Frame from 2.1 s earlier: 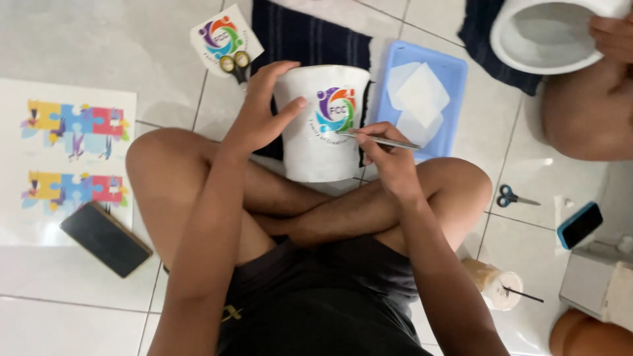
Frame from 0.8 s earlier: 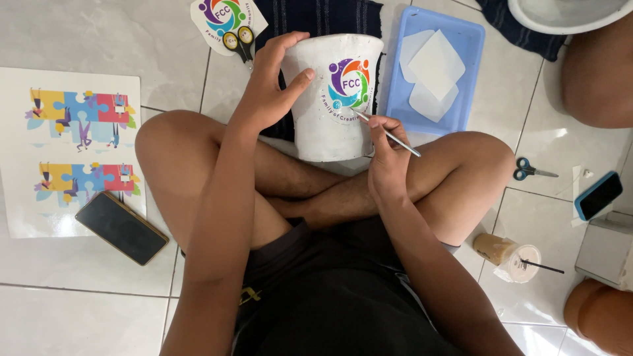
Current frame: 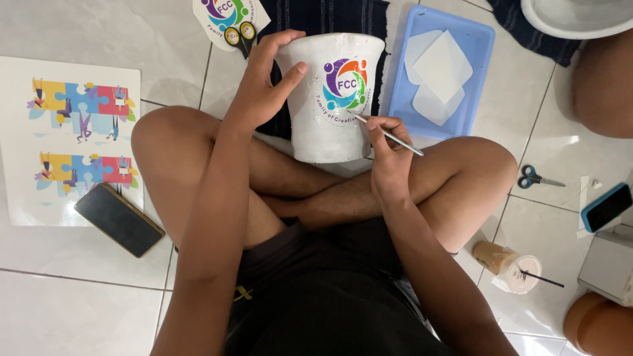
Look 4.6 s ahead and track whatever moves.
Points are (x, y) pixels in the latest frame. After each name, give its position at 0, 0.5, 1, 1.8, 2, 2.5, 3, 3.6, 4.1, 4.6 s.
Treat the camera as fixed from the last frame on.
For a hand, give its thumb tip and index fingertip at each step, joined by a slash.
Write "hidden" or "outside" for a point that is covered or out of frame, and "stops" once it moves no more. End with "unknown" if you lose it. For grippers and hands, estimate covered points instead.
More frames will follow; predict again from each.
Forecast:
slim metal craft knife: (388, 134) (388, 135) (392, 137) (392, 139) (392, 138) (389, 137) (395, 132) (406, 131) (413, 125) (406, 134)
left hand: (304, 65)/(301, 36) (302, 60)/(301, 37) (301, 59)/(301, 36) (299, 63)/(297, 39) (292, 60)/(296, 38) (283, 57)/(292, 38) (353, 173)/(354, 107) (356, 152)/(369, 110) (357, 154)/(344, 115) (335, 163)/(334, 124)
right hand: (372, 121)/(371, 124) (374, 122)/(372, 126) (378, 123)/(376, 126) (379, 127)/(378, 131) (379, 126)/(376, 131) (375, 125)/(373, 131) (388, 120)/(385, 127) (399, 117)/(397, 118) (410, 113)/(405, 114) (395, 118)/(400, 114)

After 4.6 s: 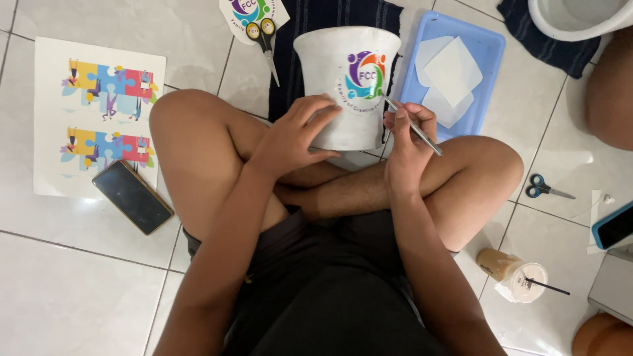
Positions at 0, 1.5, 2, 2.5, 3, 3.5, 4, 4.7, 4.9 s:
slim metal craft knife: (412, 126) (376, 118) (373, 121) (370, 126) (365, 127) (364, 126) (365, 129) (367, 135) (368, 136)
left hand: (342, 151)/(343, 111) (351, 153)/(354, 80) (351, 152)/(354, 82) (349, 152)/(353, 85) (342, 151)/(349, 84) (344, 152)/(348, 86) stops
right hand: (402, 110)/(408, 107) (366, 117)/(367, 98) (364, 119)/(364, 100) (361, 120)/(360, 105) (358, 122)/(356, 106) (356, 120)/(356, 109) (357, 123)/(358, 112) (358, 128)/(360, 119) (357, 129)/(359, 120)

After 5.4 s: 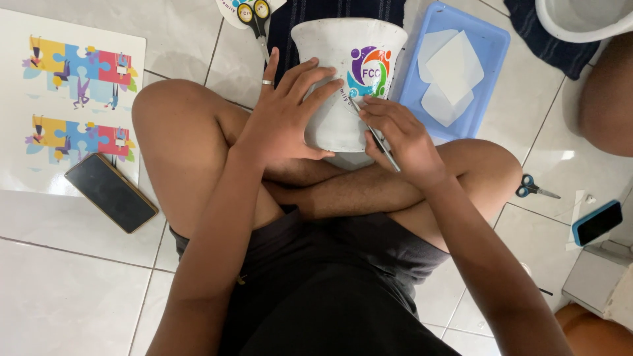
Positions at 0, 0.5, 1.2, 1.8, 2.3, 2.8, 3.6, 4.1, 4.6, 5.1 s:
slim metal craft knife: (375, 134) (380, 133) (379, 134) (381, 127) (391, 127) (399, 125) (368, 104) stops
left hand: (329, 155)/(341, 81) (327, 155)/(340, 83) (324, 155)/(336, 83) (321, 152)/(331, 78) (321, 152)/(329, 76) (322, 150)/(326, 78) (322, 144)/(324, 81) (323, 140)/(321, 81) (323, 141)/(320, 84) (314, 145)/(317, 87)
right hand: (362, 132)/(363, 119) (369, 132)/(362, 115) (364, 133)/(363, 122) (366, 127)/(360, 113) (372, 121)/(366, 114) (376, 125)/(368, 112) (387, 120)/(376, 108) (385, 113)/(379, 108) (388, 112)/(382, 107) (391, 115)/(384, 106)

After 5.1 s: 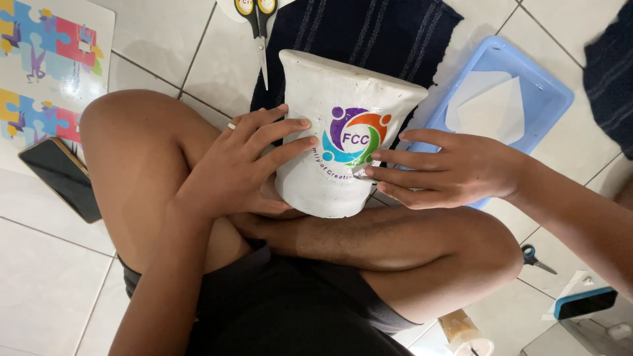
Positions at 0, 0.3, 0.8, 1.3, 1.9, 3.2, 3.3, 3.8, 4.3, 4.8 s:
white pot with FCC logo: (340, 133) (341, 135) (352, 137) (347, 143) (345, 149) (349, 156) stops
slim metal craft knife: (363, 173) (364, 175) (456, 249) (400, 240) (372, 232) (376, 239) (373, 238) stops
left hand: (298, 196)/(311, 141) (298, 201)/(311, 143) (310, 208)/(333, 144) (313, 204)/(339, 150) (317, 210)/(336, 152) (342, 236)/(375, 205) (344, 233)/(371, 195) (348, 228)/(360, 183) (352, 219)/(365, 182) (352, 217)/(362, 183)
right hand: (392, 196)/(387, 186) (394, 196)/(390, 189) (435, 236)/(429, 227) (399, 233)/(412, 210) (370, 224)/(379, 206) (378, 233)/(386, 209) (374, 231)/(382, 207) (367, 228)/(377, 207) (363, 227)/(374, 206) (362, 226)/(370, 206)

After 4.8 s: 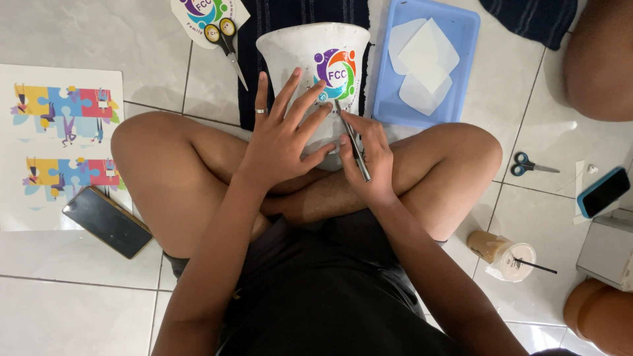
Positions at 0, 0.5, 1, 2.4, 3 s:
left hand: (338, 142)/(332, 106) (336, 138)/(329, 108) (327, 137)/(326, 106) (316, 128)/(323, 109) (294, 112)/(310, 86)

